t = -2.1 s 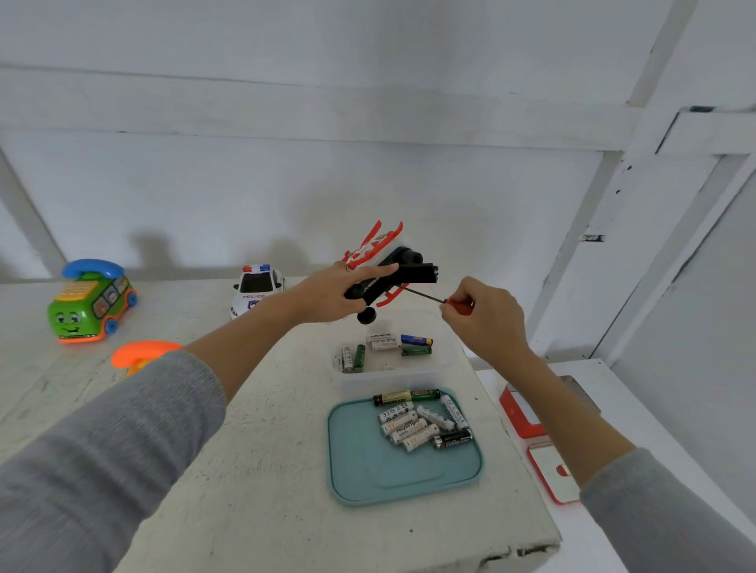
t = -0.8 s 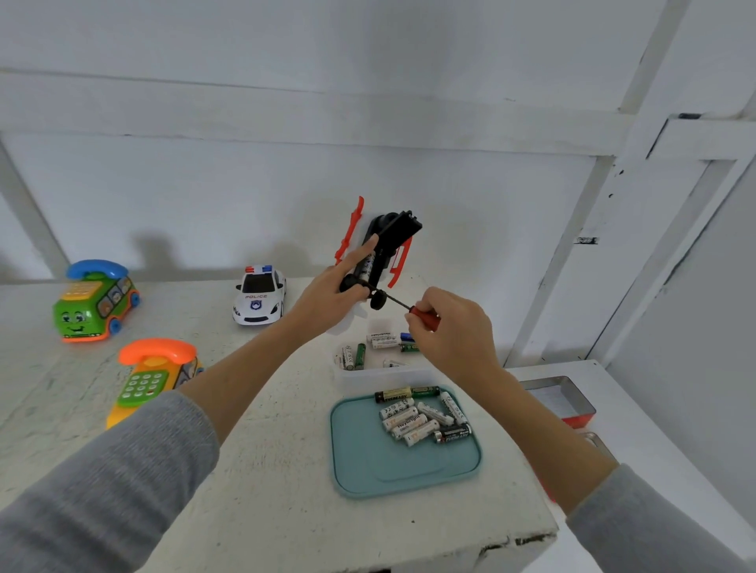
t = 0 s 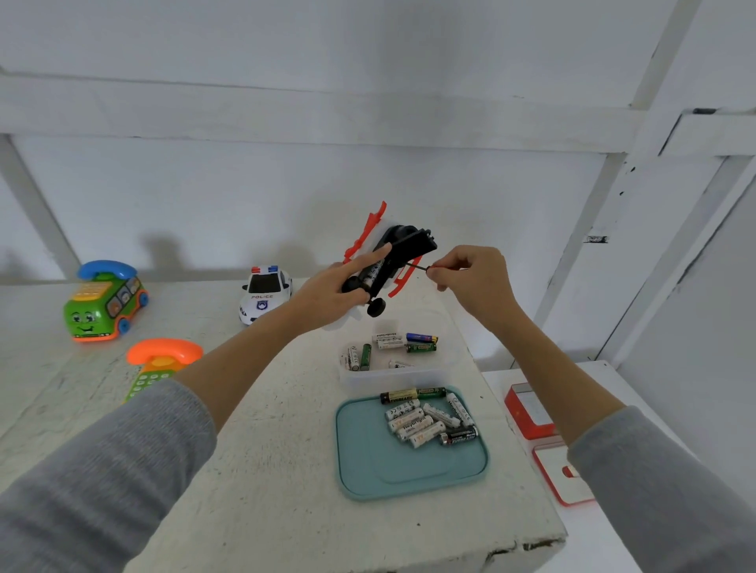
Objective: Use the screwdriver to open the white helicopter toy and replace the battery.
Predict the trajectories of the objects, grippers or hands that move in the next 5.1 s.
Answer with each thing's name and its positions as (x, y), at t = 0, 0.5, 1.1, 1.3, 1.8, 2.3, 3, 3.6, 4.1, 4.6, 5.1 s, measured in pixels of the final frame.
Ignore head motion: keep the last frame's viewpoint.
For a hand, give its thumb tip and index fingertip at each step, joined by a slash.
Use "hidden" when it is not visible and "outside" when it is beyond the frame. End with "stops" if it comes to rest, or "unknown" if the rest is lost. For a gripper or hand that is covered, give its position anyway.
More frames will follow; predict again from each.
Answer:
white toy helicopter with red skids: (383, 260) (394, 267) (396, 277) (399, 276) (351, 264) (262, 317) (244, 323) (242, 330) (246, 330) (242, 328) (236, 323)
red-handled screwdriver: (429, 269) (439, 281) (454, 305) (456, 311) (403, 351) (280, 462) (243, 474) stops
white AA battery: (428, 435) (428, 435) (428, 435) (428, 435) (428, 435) hidden hidden (428, 437) (345, 374) (265, 328) (241, 336)
white AA battery: hidden hidden (392, 296) (408, 345) hidden hidden hidden hidden hidden hidden hidden
left hand: (367, 287)/(388, 240) (377, 294)/(402, 252) (376, 298)/(410, 268) (378, 298)/(414, 268) (340, 295)/(352, 244) (262, 351)/(249, 295) (252, 360)/(229, 304) (250, 359)/(227, 307) (253, 366)/(229, 311) (249, 366)/(220, 310) (251, 366)/(217, 312)
right hand: (430, 270)/(430, 274) (443, 282)/(444, 287) (459, 306)/(463, 311) (461, 313)/(464, 318) (409, 353)/(406, 349) (291, 461)/(283, 452) (348, 436)/(330, 421) (422, 447)/(410, 436) (351, 386)/(354, 372) (281, 324)/(276, 313) (250, 334)/(248, 318)

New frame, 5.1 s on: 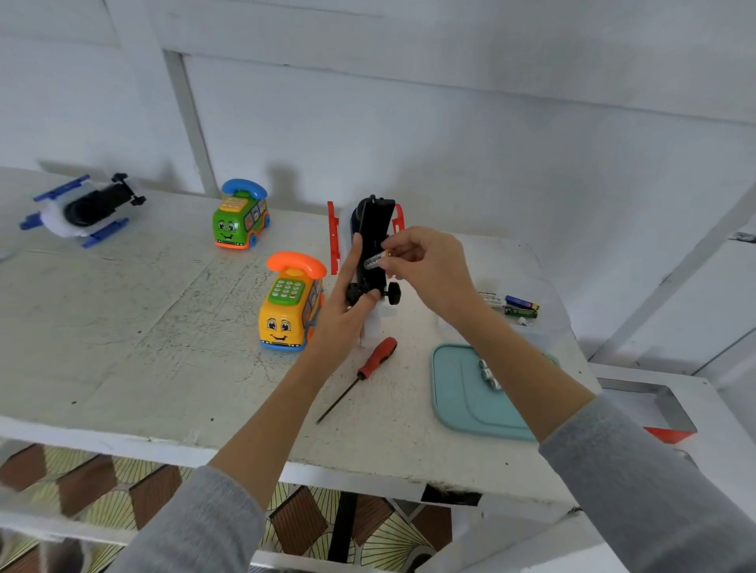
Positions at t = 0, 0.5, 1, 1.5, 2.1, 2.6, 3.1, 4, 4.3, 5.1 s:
white toy helicopter with red skids: (369, 248) (375, 248) (376, 248) (383, 248) (382, 249) (381, 247) (387, 247) (388, 250) (388, 249) (387, 260)
left hand: (373, 290)/(355, 234) (379, 294)/(369, 235) (382, 291)/(366, 234) (384, 292)/(379, 235) (388, 290)/(377, 235) (384, 289)/(372, 233) (386, 293)/(377, 236) (384, 298)/(384, 240) (391, 297)/(382, 237) (383, 297)/(382, 242)
right hand: (382, 260)/(382, 245) (375, 260)/(379, 256) (379, 266)/(386, 265) (387, 264)/(392, 263) (388, 260)/(390, 258) (385, 273)/(386, 275) (390, 269)/(383, 263) (390, 277)/(395, 288) (389, 271)/(394, 281) (504, 393)/(490, 376)

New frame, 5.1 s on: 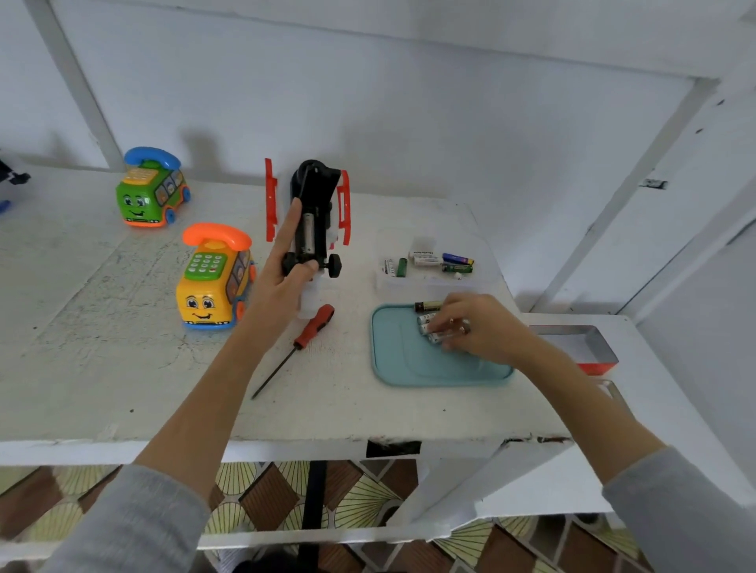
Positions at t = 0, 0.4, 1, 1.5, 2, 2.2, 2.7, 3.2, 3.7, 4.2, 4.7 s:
white toy helicopter with red skids: (311, 222) (310, 223) (308, 220) (314, 220) (317, 220) (318, 220) (320, 220) (326, 223) (332, 225) (324, 223) (320, 221)
white AA battery: (308, 233) (308, 233) (305, 233) (311, 239) (314, 238) (315, 237) (318, 236) (321, 234) (326, 237) (318, 233) (316, 233)
white AA battery: (439, 336) (439, 342) (373, 247) (324, 225) (324, 235) (325, 237) (326, 237) (331, 235) (336, 238) (329, 234) (326, 231)
white AA battery: hidden hidden (435, 328) (435, 328) (435, 328) (435, 328) (435, 328) (435, 328) (435, 328) (428, 304) (346, 237)
left hand: (312, 262)/(301, 203) (310, 264)/(297, 204) (315, 261)/(303, 196) (318, 261)/(306, 200) (319, 261)/(307, 199) (319, 261)/(307, 200) (324, 262)/(317, 202) (323, 262)/(322, 201) (327, 263)/(327, 204) (318, 262)/(315, 202) (318, 262)/(311, 201)
right hand: (441, 345)/(428, 331) (440, 350)/(429, 339) (390, 253)/(376, 239) (335, 234)/(330, 218) (324, 242)/(313, 228) (325, 243)/(313, 228) (322, 240)/(313, 232) (364, 254)/(345, 225) (441, 343)/(431, 322) (431, 305)/(427, 299) (350, 230)/(362, 208)

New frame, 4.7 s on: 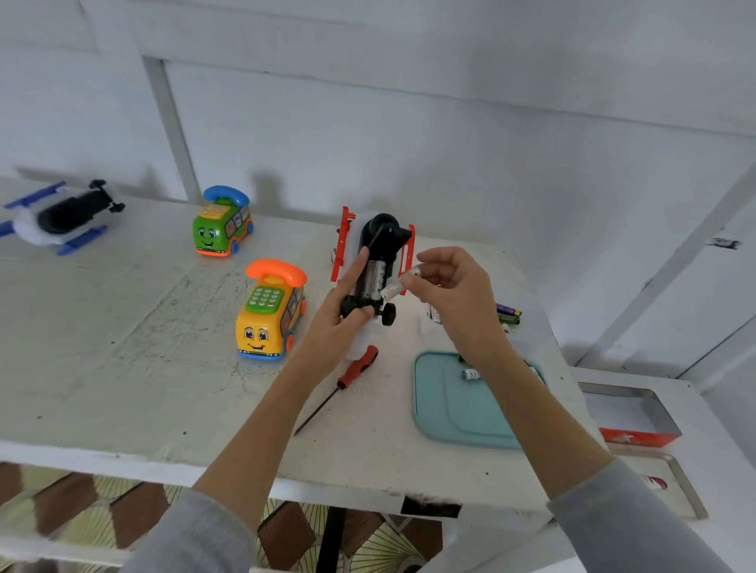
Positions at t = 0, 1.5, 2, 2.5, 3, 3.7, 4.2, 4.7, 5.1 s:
white toy helicopter with red skids: (374, 267) (362, 259) (361, 259) (369, 261) (367, 261) (366, 262) (353, 257) (349, 253) (342, 252)
red-handled screwdriver: (340, 385) (340, 385) (340, 385) (340, 385) (340, 385) (340, 385) (340, 385) (340, 385) (352, 395)
white AA battery: (370, 278) (355, 271) (354, 271) hidden hidden hidden hidden hidden hidden
white AA battery: (379, 276) (361, 272) (360, 272) hidden hidden hidden hidden hidden hidden
white AA battery: (399, 285) (367, 273) (366, 273) hidden hidden hidden hidden hidden hidden
left hand: (368, 305)/(369, 249) (356, 299)/(354, 243) (355, 301)/(351, 244) (377, 312)/(356, 249) (363, 298)/(353, 257) (367, 309)/(351, 250) (358, 290)/(338, 246) (369, 293)/(335, 241) (361, 292)/(329, 241)
right hand: (404, 279)/(417, 259) (370, 277)/(369, 278) (386, 215)/(378, 211) (381, 292)/(379, 282) (381, 296)/(376, 289) (386, 307)/(377, 290) (398, 303)/(385, 276) (374, 375)/(354, 361) (363, 396)/(355, 383)

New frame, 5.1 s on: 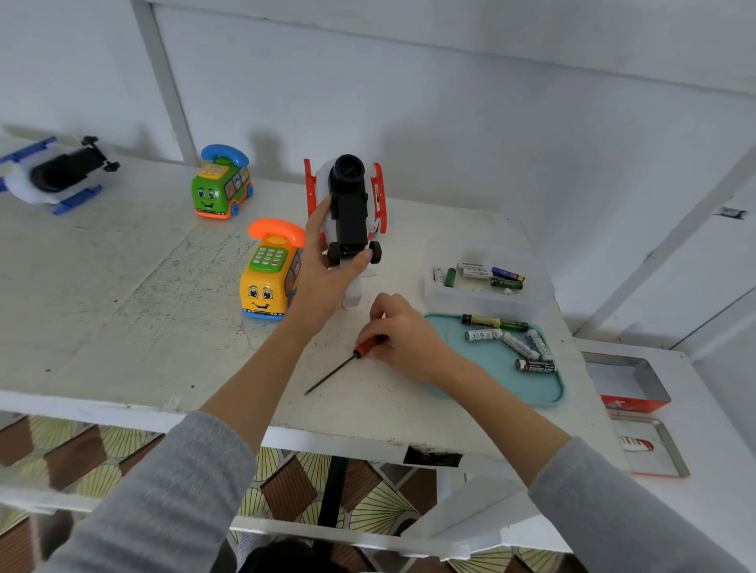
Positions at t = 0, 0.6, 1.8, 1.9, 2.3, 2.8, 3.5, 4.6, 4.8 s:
white toy helicopter with red skids: (347, 210) (361, 214) (366, 214) (367, 213) (369, 215) (371, 217) (370, 216) (360, 213) (362, 216)
red-handled screwdriver: (357, 353) (425, 261) (418, 251) (418, 252) (418, 247) (413, 238) (410, 231) stops
left hand: (367, 252)/(334, 199) (375, 260)/(348, 200) (379, 262)/(353, 200) (379, 262)/(353, 201) (381, 263)/(356, 202) (382, 266)/(358, 204) (381, 264)/(359, 204) (376, 260)/(349, 201) (377, 262)/(353, 204)
right hand: (367, 355)/(359, 343) (429, 273)/(428, 259) (423, 252)/(419, 249) (422, 253)/(419, 249) (422, 247)/(419, 247) (423, 235)/(421, 237) (413, 213)/(422, 202) (399, 218)/(410, 210) (411, 205)/(426, 194)

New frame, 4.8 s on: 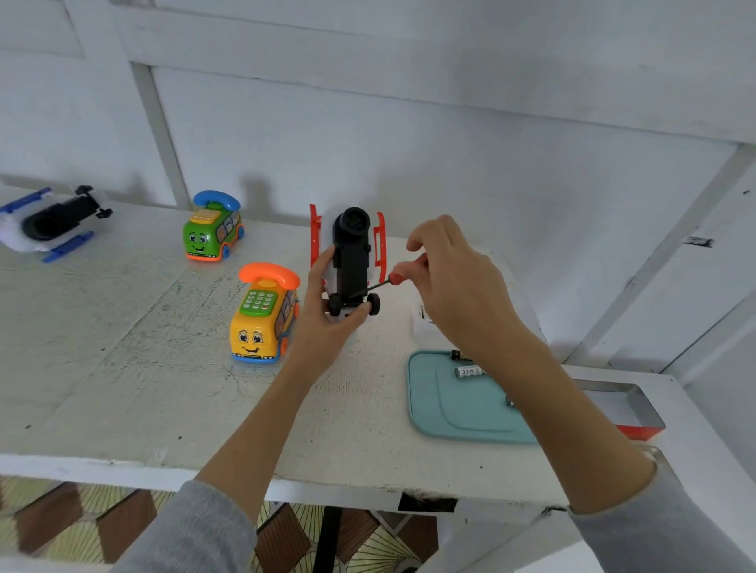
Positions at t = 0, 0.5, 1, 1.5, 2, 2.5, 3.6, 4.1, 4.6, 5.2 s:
white toy helicopter with red skids: (350, 260) (352, 259) (347, 258) (352, 259) (349, 259) (345, 257) (341, 257) (337, 255) (300, 198) (54, 195)
red-handled screwdriver: (392, 280) (395, 284) (398, 288) (399, 287) (401, 295) (405, 304) (360, 391) (357, 383) stops
left hand: (365, 303)/(340, 249) (367, 304)/(342, 249) (365, 301)/(337, 246) (367, 303)/(341, 249) (366, 301)/(337, 247) (364, 300)/(335, 243) (356, 301)/(326, 249) (355, 298)/(322, 248) (319, 254)/(247, 183) (81, 260)/(17, 172)
right hand: (395, 252)/(409, 241) (387, 261)/(418, 261) (396, 280)/(416, 268) (403, 289)/(411, 279) (397, 298)/(403, 283) (399, 293)/(407, 292) (367, 388)/(356, 379) (371, 372)/(356, 345) (340, 204)/(356, 160) (68, 178)/(101, 133)

